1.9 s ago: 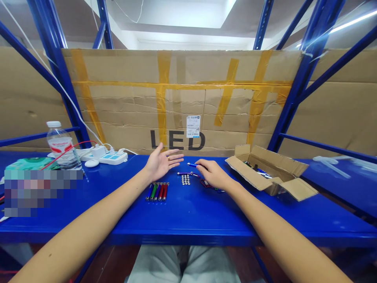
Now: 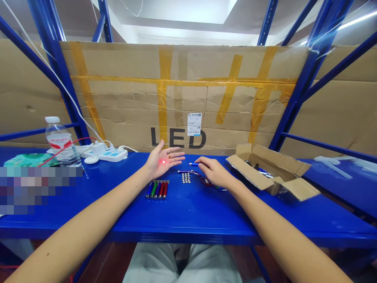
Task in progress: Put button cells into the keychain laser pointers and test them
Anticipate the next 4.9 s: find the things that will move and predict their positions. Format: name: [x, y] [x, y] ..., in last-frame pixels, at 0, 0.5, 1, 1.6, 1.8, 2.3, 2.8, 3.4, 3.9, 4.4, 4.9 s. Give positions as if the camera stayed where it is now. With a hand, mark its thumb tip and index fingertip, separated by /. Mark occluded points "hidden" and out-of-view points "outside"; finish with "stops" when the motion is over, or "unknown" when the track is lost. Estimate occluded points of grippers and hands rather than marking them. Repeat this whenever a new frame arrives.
blue laser pointer: [195, 164] [195, 164] [187, 159] [186, 168] stops
red laser pointer: [166, 189] [166, 189] [166, 189] [166, 189] [166, 189] [166, 189] [166, 189] [166, 189] [166, 189] [185, 176] [200, 165]
left hand: [164, 139]/[181, 148] [165, 139]/[182, 149] [185, 161]/[188, 160] [180, 168]/[183, 169] [181, 167]/[183, 169] [184, 170]/[183, 170] [184, 169]/[183, 171] [173, 171]/[174, 173] [172, 178]/[172, 179] [176, 185]/[174, 181] [182, 176]/[182, 178]
right hand: [199, 164]/[194, 165] [198, 164]/[194, 165] [188, 160]/[185, 161] [193, 166]/[188, 169] [193, 167]/[188, 169] [195, 172]/[191, 169] [194, 172]/[192, 170] [190, 165]/[186, 167] [174, 191]/[168, 193] [189, 202]/[187, 201] [202, 173]/[200, 166]

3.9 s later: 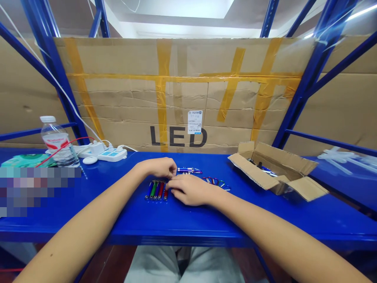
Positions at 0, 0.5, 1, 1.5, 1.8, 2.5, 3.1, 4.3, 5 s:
red laser pointer: [166, 192] [185, 177] [201, 164] [198, 167] [197, 167] [199, 173] [198, 176] [199, 169] [199, 170]
left hand: [172, 178]/[171, 180] [176, 186]/[174, 182] [183, 177]/[182, 178] [187, 179]/[189, 182] [185, 180]/[191, 185] [186, 186]/[183, 185] [186, 185]/[183, 187] [189, 169]/[191, 171] [184, 183]/[187, 184]
right hand: [174, 192]/[168, 194] [190, 204]/[188, 203] [203, 173]/[200, 166] [201, 173]/[197, 169] [201, 173]/[197, 169] [203, 180]/[200, 175] [204, 185]/[199, 181] [204, 173]/[197, 172] [205, 174]/[198, 174]

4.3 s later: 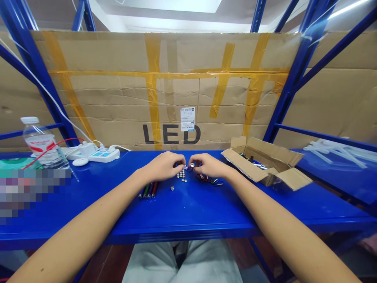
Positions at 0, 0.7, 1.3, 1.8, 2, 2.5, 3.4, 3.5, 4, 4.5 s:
silver end cap: [172, 189] [172, 189] [172, 189] [172, 189] [172, 189] [172, 189] [172, 189] [172, 189] [172, 189] [175, 177]
left hand: [182, 166]/[184, 168] [178, 180]/[181, 181] [176, 183]/[178, 184] [186, 164]/[190, 163] [186, 166]/[191, 165] [183, 179]/[187, 182] [185, 166]/[187, 167] [186, 166]/[188, 166] [186, 164]/[190, 163] [170, 188]/[172, 189]

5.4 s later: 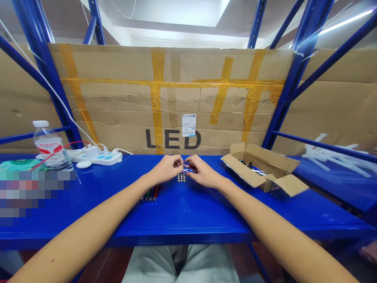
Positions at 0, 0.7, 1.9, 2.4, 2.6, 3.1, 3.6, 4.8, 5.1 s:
red laser pointer: [187, 164] [187, 164] [189, 165] [188, 164] [188, 164] [189, 165] [187, 165] [172, 158] [176, 161]
silver end cap: [182, 164] [184, 164] [186, 164] [185, 164] [186, 164] [186, 165] [186, 165] [177, 151] hidden
left hand: [182, 167]/[183, 168] [185, 166]/[185, 166] [185, 167]/[184, 168] [184, 166]/[185, 166] [185, 166]/[184, 167] [186, 167]/[185, 168] [185, 167]/[185, 167] [178, 150]/[178, 150] [187, 170]/[192, 166]
right hand: [188, 171]/[184, 165] [190, 165]/[187, 167] [190, 166]/[187, 170] [191, 165]/[188, 167] [190, 166]/[187, 167] [189, 166]/[189, 170] [188, 166]/[188, 170] [190, 186]/[197, 188] [189, 167]/[191, 168]

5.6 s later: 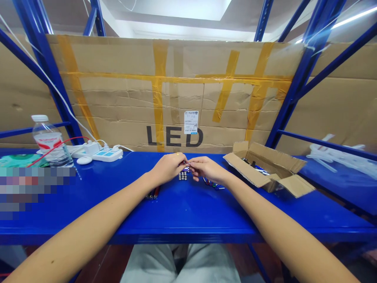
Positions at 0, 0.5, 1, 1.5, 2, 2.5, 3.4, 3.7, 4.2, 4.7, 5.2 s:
red laser pointer: [186, 164] [187, 164] [185, 167] [184, 166] [186, 163] [198, 163] [186, 161] [188, 164] [196, 156] stops
keychain clip: [191, 166] [191, 164] hidden hidden hidden [201, 174] [197, 171] [196, 170] [205, 167] [204, 170] [205, 171]
left hand: [186, 164]/[186, 165] [188, 166]/[188, 166] [187, 169]/[190, 161] [187, 168]/[186, 167] [191, 166]/[187, 168] [181, 156]/[180, 158] [190, 164]/[188, 169] [190, 168]/[185, 170] [167, 134]/[181, 143] [167, 137]/[182, 145] [166, 138]/[182, 146]
right hand: [188, 164]/[191, 170] [193, 163]/[193, 170] [191, 167]/[189, 170] [191, 168]/[190, 169] [190, 165]/[188, 167] [199, 155]/[197, 161] [191, 161]/[189, 164] [193, 165]/[194, 171] [199, 157]/[200, 163] stops

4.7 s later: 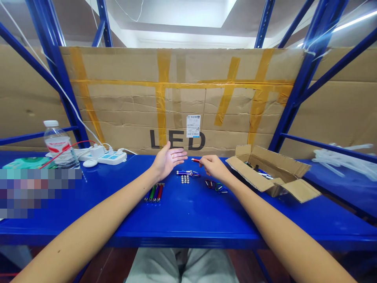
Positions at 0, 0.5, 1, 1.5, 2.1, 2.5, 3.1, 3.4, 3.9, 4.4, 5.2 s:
right hand: [201, 161]/[201, 167] [201, 163]/[201, 169] [200, 163]/[201, 168] [199, 164]/[201, 168] [199, 164]/[200, 170] [200, 162]/[201, 169] [201, 161]/[203, 169] [201, 160]/[206, 169] stops

